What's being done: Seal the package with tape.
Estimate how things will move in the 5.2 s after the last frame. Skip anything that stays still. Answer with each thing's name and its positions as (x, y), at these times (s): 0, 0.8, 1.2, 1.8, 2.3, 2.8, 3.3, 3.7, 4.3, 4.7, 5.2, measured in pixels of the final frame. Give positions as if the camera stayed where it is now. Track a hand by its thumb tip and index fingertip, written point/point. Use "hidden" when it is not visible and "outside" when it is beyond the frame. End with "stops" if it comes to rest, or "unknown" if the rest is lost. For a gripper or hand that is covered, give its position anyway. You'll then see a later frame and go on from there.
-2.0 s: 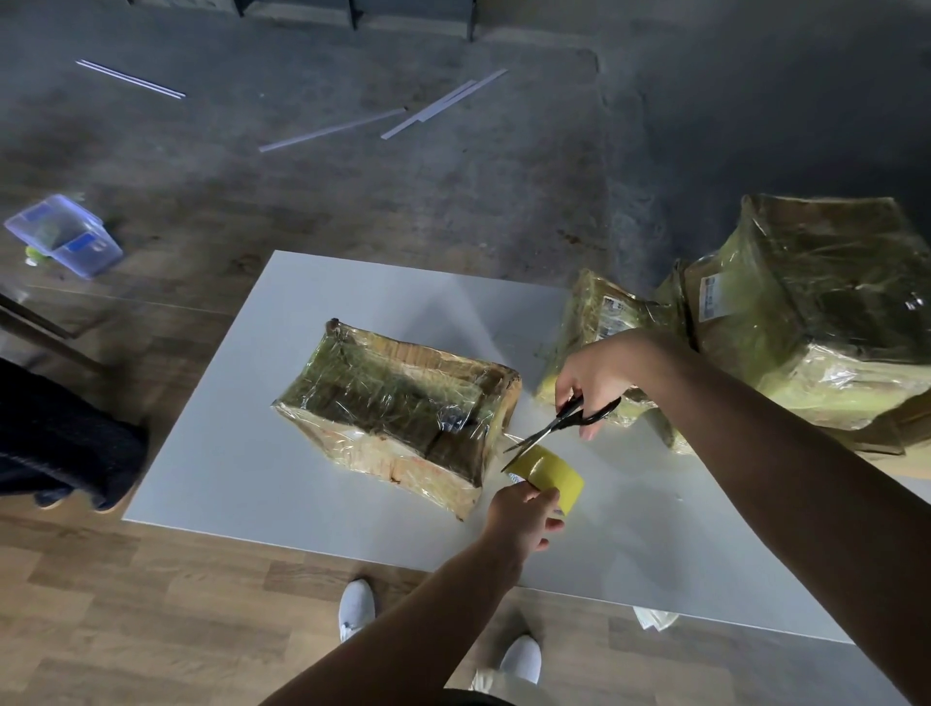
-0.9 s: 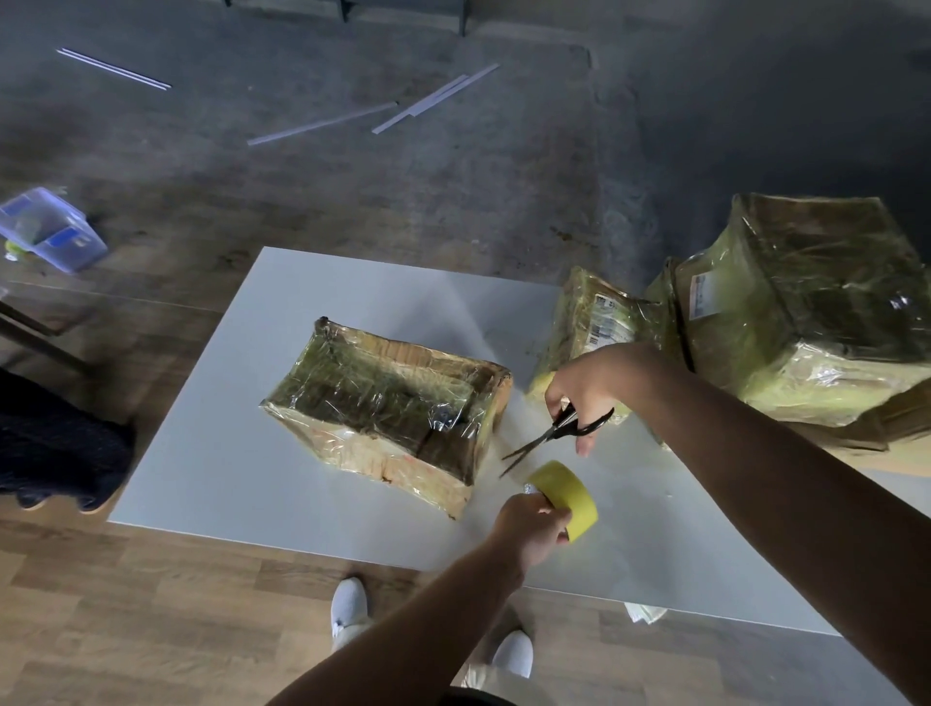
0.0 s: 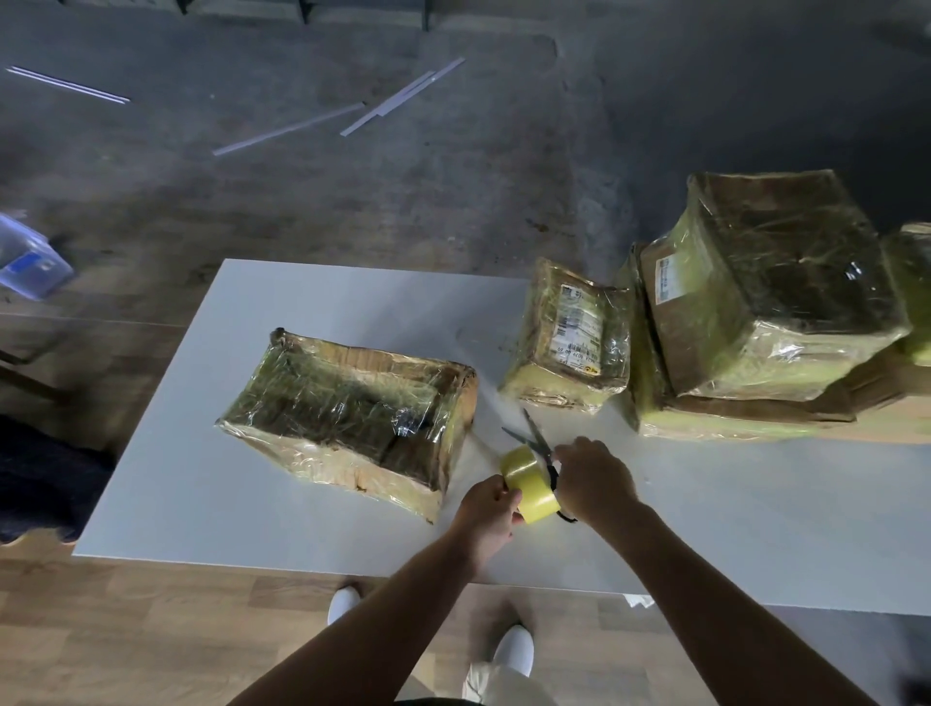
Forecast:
tape-wrapped cardboard package: (354, 419) (354, 419) (344, 412) (356, 419) (343, 412) (339, 437) (358, 434) (337, 424) (337, 439) (338, 441) (339, 416)
yellow tape roll: (529, 485) (491, 478) (515, 476) stops
black-handled scissors: (543, 451) (538, 475) stops
left hand: (513, 491)/(519, 497) (451, 414)/(460, 418) (413, 455)/(424, 432) (352, 411)/(369, 405) (294, 394)/(270, 340) (295, 425)/(266, 410) (331, 475)/(322, 429) (326, 408)/(307, 355) (299, 426)/(302, 426) (303, 361)/(306, 368) (373, 387)/(366, 344)
right hand: (559, 468)/(554, 452) (493, 456)/(490, 472) (427, 418)/(434, 424) (425, 398)/(463, 401) (391, 390)/(425, 359) (414, 366)/(412, 383) (394, 311)/(398, 329) (345, 311)/(359, 304) (381, 335)/(393, 317) (389, 332)/(401, 321) (457, 384)/(454, 372)

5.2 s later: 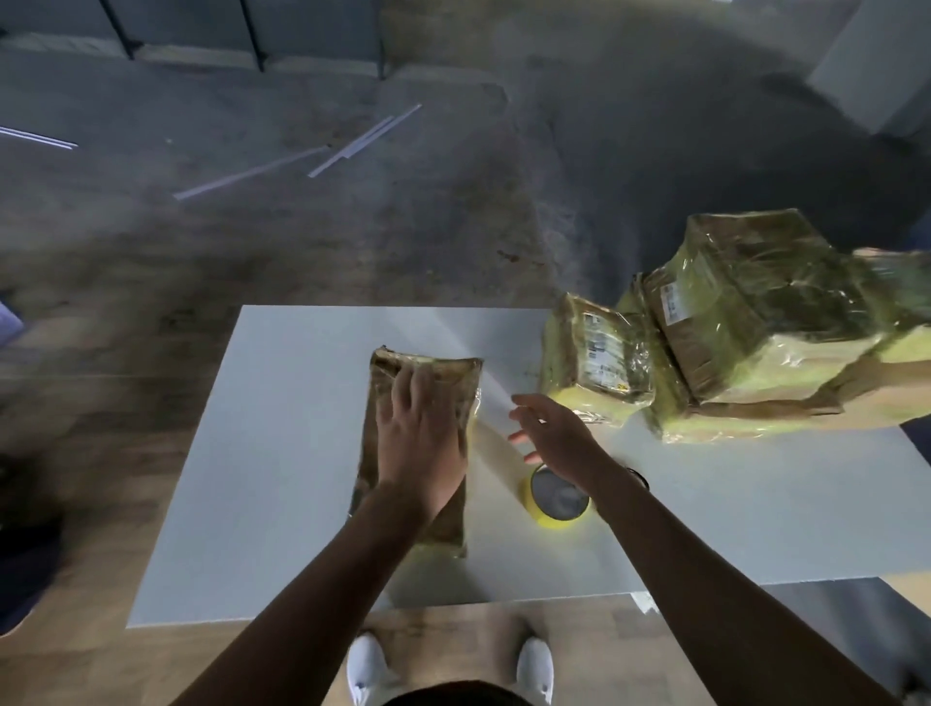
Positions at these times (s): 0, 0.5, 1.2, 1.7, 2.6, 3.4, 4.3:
yellow tape roll: (557, 495) (556, 490) (541, 421) (550, 411) (552, 400) (521, 422) (571, 389)
left hand: (453, 418)/(439, 378) (551, 455)/(555, 457) (525, 440)/(540, 446) (523, 416)/(531, 424) (532, 422)/(538, 404) (493, 404)/(499, 427) (564, 404)/(583, 390)
right hand: (519, 408)/(510, 398) (576, 483)/(600, 473) (574, 429)/(584, 427) (586, 419)/(588, 378) (554, 430)/(544, 415) (538, 425)/(521, 388) (581, 402)/(569, 383)

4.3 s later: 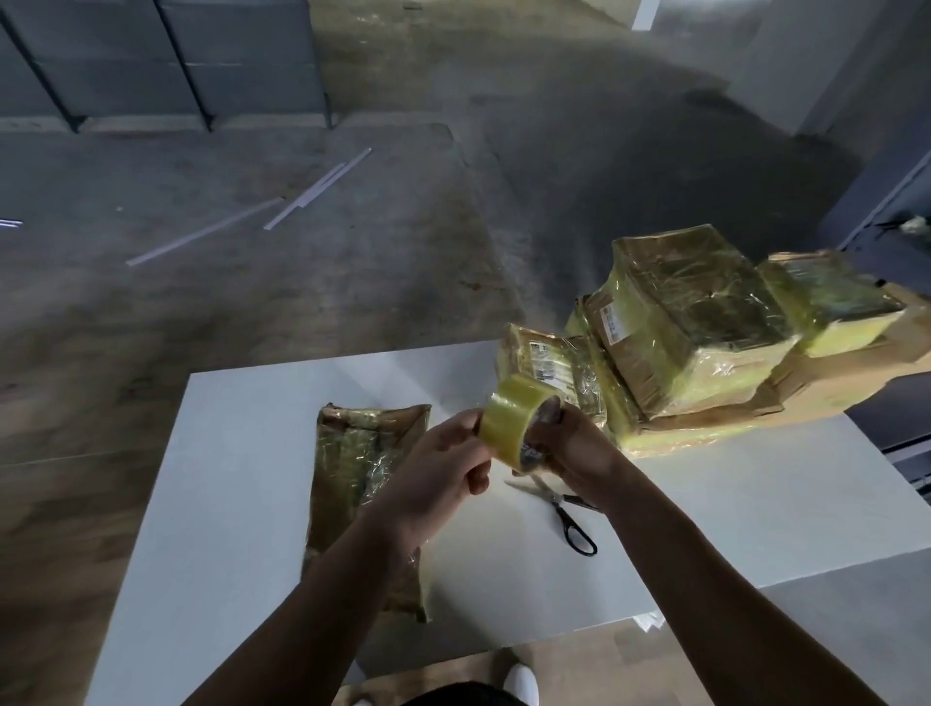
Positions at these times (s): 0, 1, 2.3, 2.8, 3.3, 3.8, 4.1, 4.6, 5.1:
yellow tape roll: (519, 424) (487, 399) (457, 401) (483, 394) (474, 399) (459, 407) (454, 408) (460, 420) (468, 426)
left hand: (498, 449)/(516, 433) (477, 394)/(491, 409) (426, 381)/(426, 390) (471, 416)/(477, 426) (471, 429)/(476, 432) (447, 404)/(448, 410) (438, 400)/(437, 418) (437, 405)/(439, 426) (440, 415)/(451, 425)
right hand: (525, 439)/(511, 421) (511, 402)/(507, 409) (488, 436)/(475, 416) (488, 396)/(482, 397) (486, 403)/(482, 413) (469, 436)/(485, 441) (459, 446)/(462, 449) (474, 406)/(474, 395) (482, 412)/(470, 403)

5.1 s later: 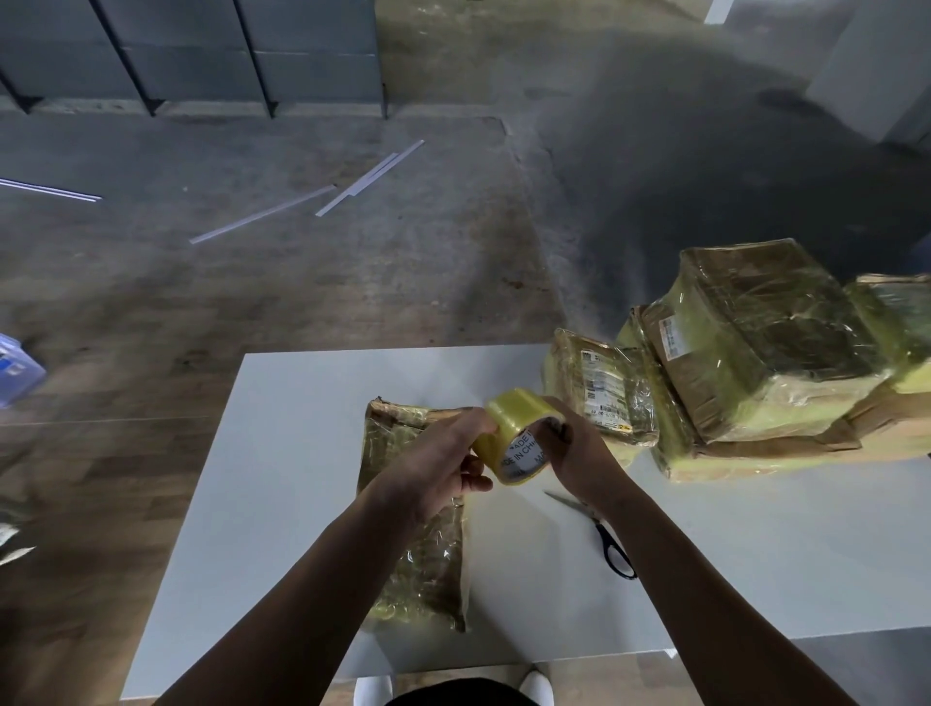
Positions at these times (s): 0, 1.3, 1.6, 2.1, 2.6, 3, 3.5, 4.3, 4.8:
yellow tape roll: (519, 435) (486, 429) (454, 405) (442, 415) (426, 420) (439, 428) (447, 432) (425, 431) (430, 427)
left hand: (493, 422)/(503, 433) (455, 415)/(473, 429) (433, 401)/(449, 412) (407, 389)/(390, 365) (403, 412)/(402, 388) (405, 418)/(419, 409) (428, 417)/(429, 433) (403, 405)/(402, 416) (411, 410)/(425, 414)
right hand: (533, 421)/(523, 411) (503, 412)/(486, 395) (492, 391)/(506, 382) (448, 403)/(444, 401) (419, 413)/(417, 387) (435, 412)/(432, 400) (437, 415)/(442, 413) (417, 416)/(435, 421) (423, 409)/(440, 419)

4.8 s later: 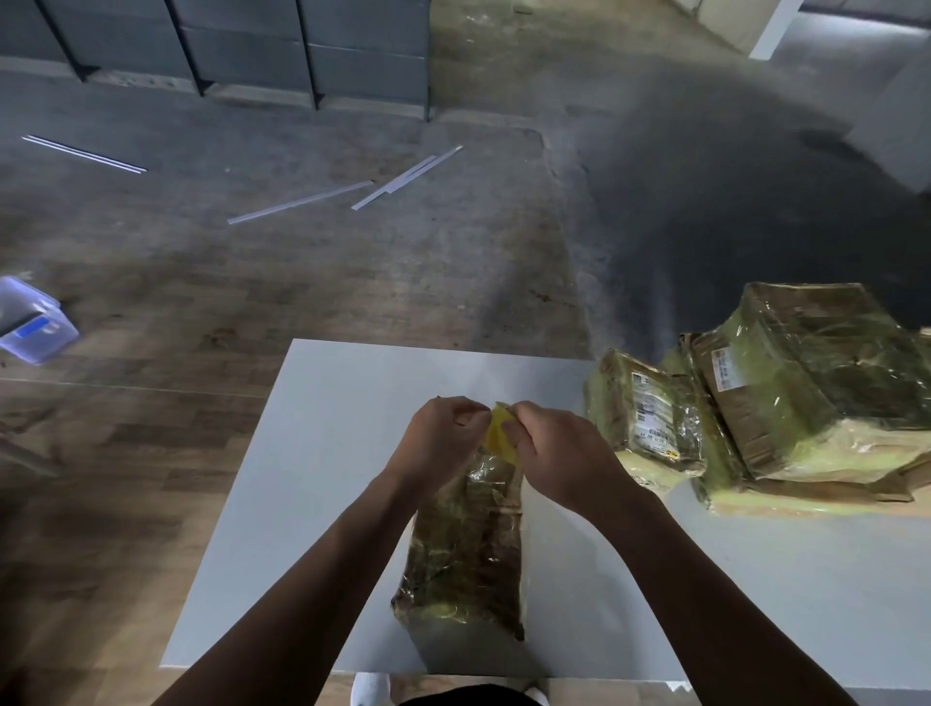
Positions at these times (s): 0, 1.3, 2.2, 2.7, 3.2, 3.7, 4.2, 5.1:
yellow tape roll: (502, 432) (499, 410) (513, 419) (497, 425) (491, 425) (482, 429) (493, 421) (566, 453)
left hand: (485, 413)/(495, 418) (472, 380)/(463, 401) (398, 387)/(397, 400) (399, 396)/(391, 409) (417, 417)/(408, 426) (437, 421)/(429, 435) (437, 395)/(449, 397) (464, 397)/(449, 390)
right hand: (501, 413)/(512, 425) (498, 438)/(499, 379) (508, 426)/(486, 389) (481, 424)/(468, 392) (476, 427)/(463, 397) (477, 435)/(454, 406) (491, 440)/(458, 384) (562, 449)/(530, 412)

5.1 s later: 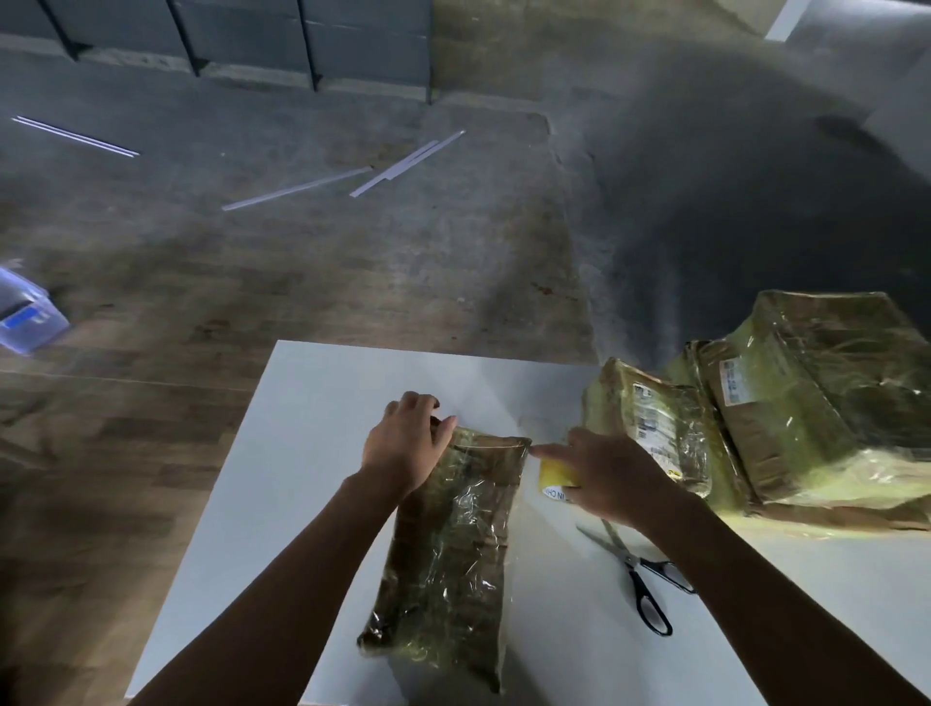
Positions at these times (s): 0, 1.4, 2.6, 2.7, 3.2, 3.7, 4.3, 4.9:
tape-wrapped cardboard package: (451, 550) (466, 556) (465, 547) (466, 545) (449, 546) (420, 532) (427, 550) (440, 544)
yellow tape roll: (559, 477) (552, 482) (498, 452) (507, 453) (516, 455) (536, 456) (533, 475) (538, 480)
left hand: (450, 413)/(435, 404) (547, 488)/(526, 441) (422, 429)/(418, 431) (424, 427)/(420, 429) (403, 435)/(403, 436) (384, 423)/(384, 425) (435, 453)/(449, 406) (486, 467)/(512, 424)
right hand: (554, 474)/(521, 432) (552, 494)/(535, 450) (511, 484)/(474, 415) (523, 481)/(486, 417) (529, 483)/(497, 424) (520, 469)/(496, 426) (527, 483)/(501, 444) (532, 492)/(530, 449)

